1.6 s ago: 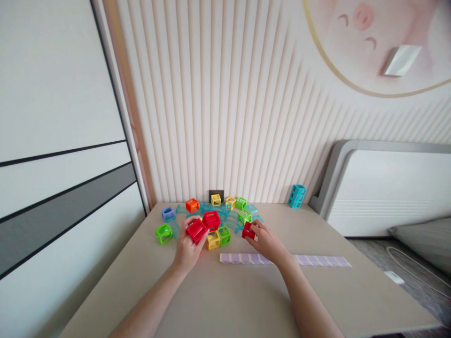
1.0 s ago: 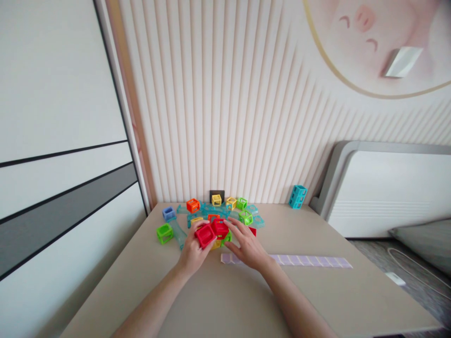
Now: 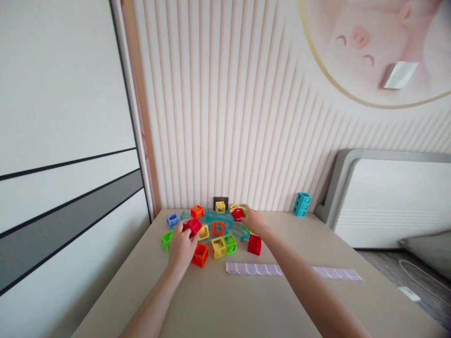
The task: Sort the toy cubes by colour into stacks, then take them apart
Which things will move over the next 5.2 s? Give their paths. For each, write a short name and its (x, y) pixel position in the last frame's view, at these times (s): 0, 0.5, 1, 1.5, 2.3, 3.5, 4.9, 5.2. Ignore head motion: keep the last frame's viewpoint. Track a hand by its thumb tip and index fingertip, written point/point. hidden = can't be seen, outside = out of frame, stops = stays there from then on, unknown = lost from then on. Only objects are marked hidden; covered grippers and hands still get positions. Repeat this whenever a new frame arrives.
turquoise toy cube: (304, 198) (304, 198) (305, 197) (312, 205) (256, 224) (249, 244) (224, 210) (223, 209)
turquoise toy cube: (302, 206) (302, 206) (301, 204) (306, 207) (242, 222) (231, 238) (215, 225) (212, 224)
turquoise toy cube: (300, 212) (299, 211) (299, 211) (299, 210) (229, 219) (217, 241) (198, 230) (192, 228)
left hand: (199, 229)/(198, 229) (192, 228)/(188, 230) (192, 228)/(187, 230) (193, 227)/(189, 234) (213, 238)/(211, 224) (223, 249)/(220, 231) (209, 235)/(206, 227) (205, 230)/(201, 224)
right hand: (243, 217)/(242, 207) (285, 203)/(282, 195) (300, 204)/(297, 197) (307, 208)/(306, 200) (247, 232)/(257, 227) (238, 249)/(241, 238) (227, 209)/(221, 205) (218, 213)/(211, 209)

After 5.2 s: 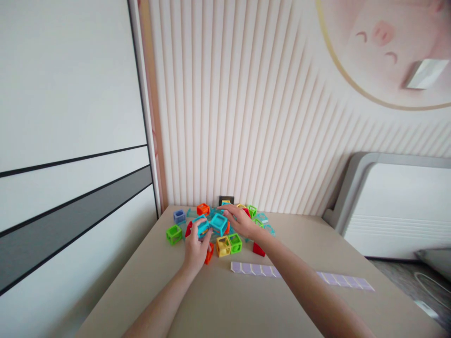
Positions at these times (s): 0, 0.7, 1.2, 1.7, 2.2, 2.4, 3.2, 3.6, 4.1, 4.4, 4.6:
turquoise toy cube: (219, 223) (213, 213) stops
turquoise toy cube: (201, 225) (191, 223) (188, 237) (189, 246) (185, 247) stops
lilac snake twist puzzle: (302, 275) (302, 275) (302, 275) (302, 275) (299, 271) (291, 248) (270, 226) (255, 226) (252, 232) (246, 227) (248, 227)
left hand: (212, 228)/(207, 222) (200, 222)/(194, 215) (192, 235)/(192, 226) (193, 247)/(194, 232) (194, 246)/(189, 233) (229, 257)/(231, 236) (214, 232)/(219, 224) (213, 231)/(213, 225) (209, 231)/(209, 227) unknown
right hand: (225, 212)/(218, 208) (217, 222)/(215, 210) (224, 215)/(220, 210) (274, 271)/(267, 262) (286, 270)/(281, 265) (276, 250)/(267, 242) (277, 227)/(274, 219) (269, 233)/(269, 229) (264, 236)/(263, 237) (257, 236)/(255, 230) (256, 237)/(256, 227)

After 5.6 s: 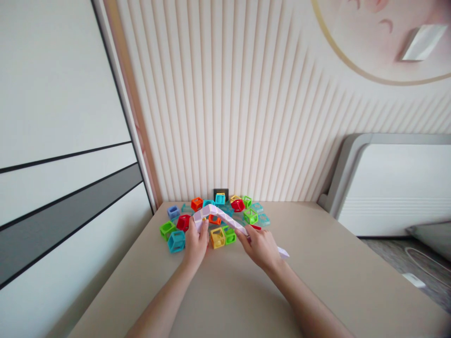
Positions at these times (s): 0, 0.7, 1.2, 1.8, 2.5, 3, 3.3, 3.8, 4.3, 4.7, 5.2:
lilac snake twist puzzle: (233, 223) (226, 241) (224, 231) (231, 212) (229, 227) (235, 234) (236, 231) (236, 238) (235, 235) (231, 226) (226, 228)
left hand: (207, 220)/(203, 219) (203, 226)/(206, 219) (221, 227)/(217, 226) (217, 224)/(215, 213) (210, 233)/(224, 215) (223, 237)/(236, 225) (227, 241)/(235, 225) (225, 246)/(225, 228) (232, 251)/(230, 237) (226, 237)/(224, 221) (213, 230)/(213, 215)
right hand: (237, 230)/(246, 239) (230, 253)/(246, 264) (225, 246)/(235, 256) (234, 234)/(235, 240) (232, 246)/(237, 244) (230, 248)/(239, 248) (231, 249)/(235, 243) (252, 241)/(250, 224) (246, 229)/(241, 227) (246, 224)/(242, 214) (232, 234)/(221, 254)

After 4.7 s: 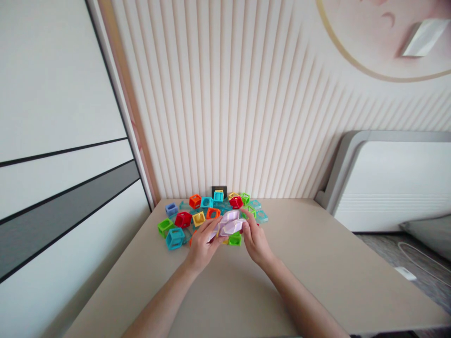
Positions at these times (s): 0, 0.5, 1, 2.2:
lilac snake twist puzzle: (230, 223) (225, 225) (225, 214) (238, 240)
left hand: (225, 234)/(223, 218) (212, 227)/(211, 212) (217, 224)/(219, 229) (229, 244)/(221, 263)
right hand: (245, 221)/(240, 211) (231, 231)/(220, 250) (238, 224)/(235, 229) (246, 223)/(240, 225)

